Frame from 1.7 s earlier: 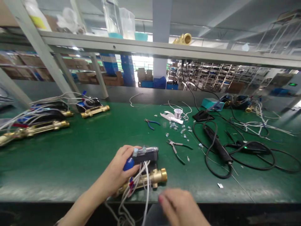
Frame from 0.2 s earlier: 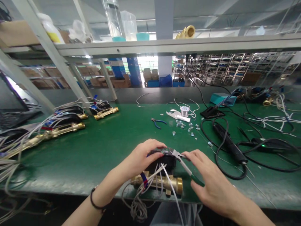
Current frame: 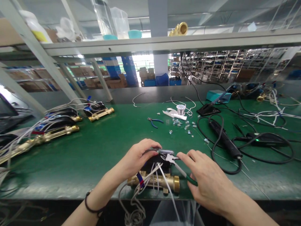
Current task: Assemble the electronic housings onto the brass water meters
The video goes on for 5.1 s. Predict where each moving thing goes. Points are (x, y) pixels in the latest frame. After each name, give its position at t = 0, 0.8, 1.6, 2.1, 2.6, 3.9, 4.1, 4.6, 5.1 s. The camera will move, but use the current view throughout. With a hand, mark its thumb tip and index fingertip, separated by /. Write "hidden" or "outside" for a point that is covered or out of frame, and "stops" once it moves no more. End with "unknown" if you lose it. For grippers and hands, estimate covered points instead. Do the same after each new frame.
clear housing cover with circuit board: (161, 151) (161, 153) (154, 152) (155, 152) stops
green-handled pliers: (180, 167) (178, 169) (163, 163) (174, 160) (200, 165) (177, 170) (178, 170) (175, 169) (173, 170)
small translucent plastic seal: (151, 147) (153, 142) (143, 151) (139, 138) (166, 124) hidden hidden hidden hidden
left hand: (157, 152)/(161, 151) (152, 143)/(153, 140) (146, 156)/(146, 149) (141, 139)/(142, 140) (170, 117)/(170, 119) (152, 158)/(151, 153) (151, 158)/(151, 152) stops
right hand: (193, 180)/(177, 158) (188, 183)/(175, 164) (165, 173)/(162, 154) (180, 173)/(171, 155) (206, 178)/(195, 159) (185, 182)/(182, 179) (184, 183)/(181, 181) (181, 180)/(180, 173) (178, 182)/(179, 177)

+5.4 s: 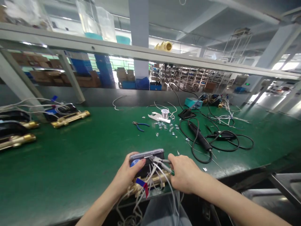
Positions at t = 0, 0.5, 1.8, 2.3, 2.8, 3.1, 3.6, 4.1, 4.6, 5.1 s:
green-handled pliers: (164, 165) (162, 166) (169, 143) stops
black tweezers: (208, 130) (208, 130) hidden hidden hidden (173, 144) (169, 151) (166, 151) (165, 154) (166, 154)
right hand: (171, 175)/(170, 169) (174, 178)/(170, 172) (190, 128)/(192, 124) unknown

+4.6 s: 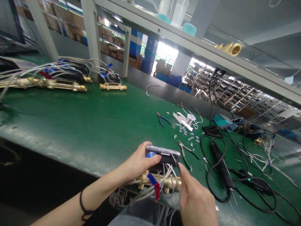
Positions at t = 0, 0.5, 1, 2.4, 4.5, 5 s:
clear housing cover with circuit board: (163, 151) (164, 151) (164, 152) (163, 150) (164, 141) (166, 141)
black tweezers: (176, 161) (179, 163) (172, 158) (177, 163) (217, 143) hidden
left hand: (161, 156)/(153, 145) (161, 156)/(152, 143) (161, 157)/(152, 143) (160, 154)/(150, 141) (159, 147)/(150, 138) (161, 151)/(152, 138)
right hand: (187, 181)/(178, 165) (193, 179)/(180, 165) (180, 164)/(171, 163) (190, 178)/(180, 166) (219, 150)/(220, 152) (219, 146)/(221, 144)

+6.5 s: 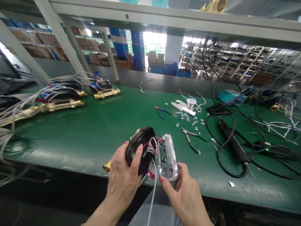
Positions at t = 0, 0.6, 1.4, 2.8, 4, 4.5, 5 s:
clear housing cover with circuit board: (167, 158) (170, 158) (171, 165) (170, 163) (168, 163) (167, 164) (164, 163)
green-handled pliers: (191, 137) (191, 137) (191, 137) (191, 137) (191, 137) (190, 133) (178, 143)
left hand: (141, 161)/(139, 145) (143, 164)/(143, 150) (158, 179)/(162, 164) (172, 192)/(159, 166) (163, 195)/(164, 182) (163, 196)/(165, 180) (158, 199)/(164, 180)
right hand: (164, 175)/(171, 169) (171, 147)/(171, 145) (177, 160)/(178, 152) (176, 166)/(177, 144) (179, 174)/(185, 150) (196, 148)/(193, 134) unknown

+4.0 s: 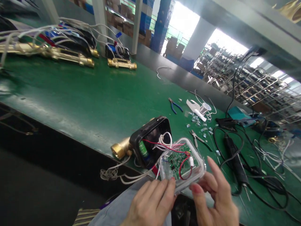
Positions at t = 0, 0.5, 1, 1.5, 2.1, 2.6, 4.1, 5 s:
clear housing cover with circuit board: (182, 164) (181, 165) (180, 163) (176, 166) (174, 168) (174, 169) (175, 170) (180, 163)
green-handled pliers: (198, 141) (198, 138) (192, 146) (176, 165) (161, 165) (163, 165) (165, 158) (215, 132)
right hand: (199, 182)/(211, 159) (201, 155)/(201, 140) unknown

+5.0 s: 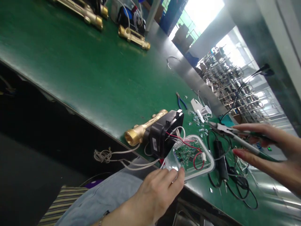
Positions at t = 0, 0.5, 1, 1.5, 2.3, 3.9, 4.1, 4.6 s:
clear housing cover with circuit board: (189, 158) (190, 159) (185, 159) (184, 160) (184, 161) (181, 164) (180, 163) (184, 162)
green-handled pliers: (238, 137) (227, 161) (202, 162) (193, 157) (184, 152) hidden hidden (190, 154)
right hand: (237, 155)/(237, 132) (228, 172)/(227, 149) (205, 169)/(203, 160) (200, 165)/(196, 159) (189, 153)/(189, 154) unknown

